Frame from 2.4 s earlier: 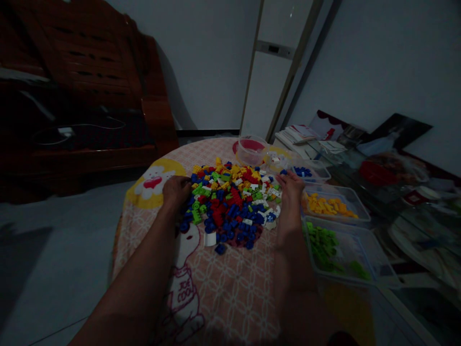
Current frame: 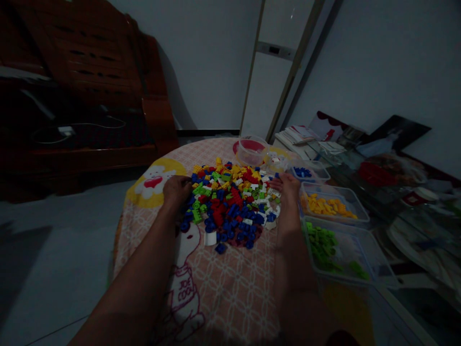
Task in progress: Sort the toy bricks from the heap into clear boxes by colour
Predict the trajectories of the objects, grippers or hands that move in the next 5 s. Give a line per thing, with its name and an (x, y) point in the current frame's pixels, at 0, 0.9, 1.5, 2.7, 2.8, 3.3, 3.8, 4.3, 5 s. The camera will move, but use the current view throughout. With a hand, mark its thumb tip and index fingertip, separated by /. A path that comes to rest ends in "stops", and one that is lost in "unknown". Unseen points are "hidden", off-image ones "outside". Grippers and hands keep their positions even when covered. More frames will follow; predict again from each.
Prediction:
right hand: (277, 170)/(279, 172) (262, 207)/(269, 207) (262, 208)/(263, 209) (278, 173)/(277, 172) (274, 175)/(272, 175) (267, 223)/(268, 208) (261, 190)/(261, 187) (274, 185)/(268, 186) (266, 182)/(267, 181)

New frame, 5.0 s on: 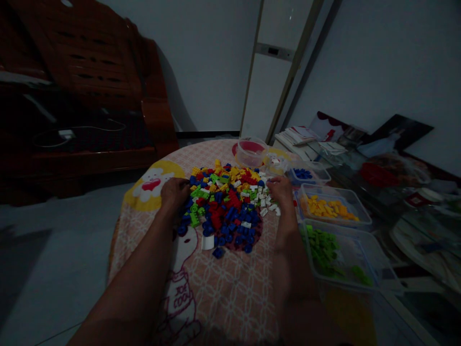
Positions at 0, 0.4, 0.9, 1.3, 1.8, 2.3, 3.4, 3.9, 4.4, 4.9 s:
right hand: (266, 184)/(266, 183) (291, 176)/(301, 170) (263, 183)/(259, 180) (263, 186)/(259, 183) (263, 192)/(259, 190) (265, 186)/(269, 187) (269, 181)/(271, 184) (285, 175)/(291, 173) (259, 179)/(260, 177) (243, 202)/(235, 191)

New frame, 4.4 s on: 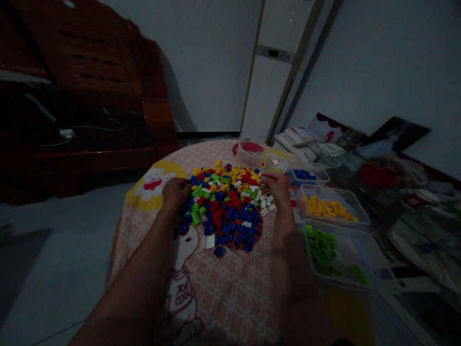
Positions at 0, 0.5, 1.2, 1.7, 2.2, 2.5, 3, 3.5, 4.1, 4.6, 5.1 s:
long red brick: hidden hidden hidden hidden hidden hidden (255, 185) (261, 165) hidden hidden hidden
right hand: (260, 179)/(260, 177) (243, 202)/(236, 191) (256, 191)/(255, 189) (258, 180)/(263, 189) (255, 175)/(263, 183) (260, 174)/(266, 179) (257, 182)/(263, 180) (264, 167)/(269, 165) (246, 181)/(245, 182) (261, 185)/(258, 182) (254, 181)/(259, 182)

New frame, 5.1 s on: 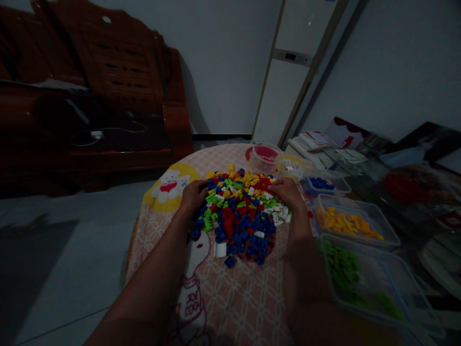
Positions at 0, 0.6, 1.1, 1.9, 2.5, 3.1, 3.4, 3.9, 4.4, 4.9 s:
heap of mixed toy bricks: (241, 210) (241, 210) (241, 210) (241, 210) (241, 210) (241, 210) (241, 211) (242, 208) (241, 205) (242, 199)
large white brick: (220, 250) (220, 250) (220, 250) (220, 250) (220, 250) (220, 250) (220, 250) (220, 250) (221, 247) (227, 224)
right hand: (267, 188)/(272, 189) (272, 161)/(274, 158) (256, 196)/(255, 196) (252, 199)/(254, 198) (276, 162)/(276, 156) (261, 203)/(258, 196) (258, 252)/(261, 224) (258, 224)/(255, 206) (222, 267)/(213, 252) (235, 220)/(224, 213)

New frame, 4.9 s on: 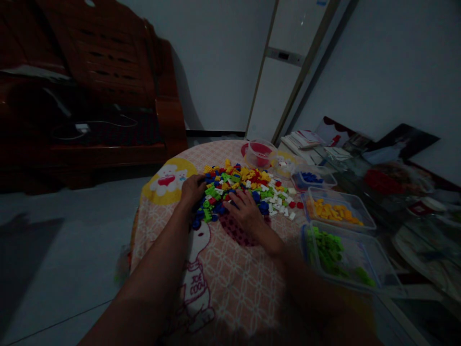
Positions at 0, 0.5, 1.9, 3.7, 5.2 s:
large white brick: (225, 215) (229, 199) stops
right hand: (232, 212)/(222, 205) (258, 180)/(253, 178) (257, 184)/(257, 185) (281, 173)/(281, 174) (278, 174)/(277, 173)

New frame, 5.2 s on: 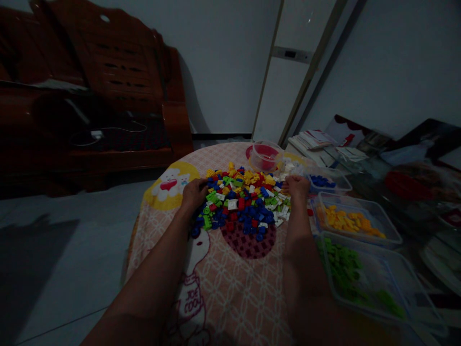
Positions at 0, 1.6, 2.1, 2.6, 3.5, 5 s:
right hand: (285, 178)/(284, 177) (308, 173)/(312, 163) (282, 188)/(280, 189) (284, 189)/(281, 189) unknown

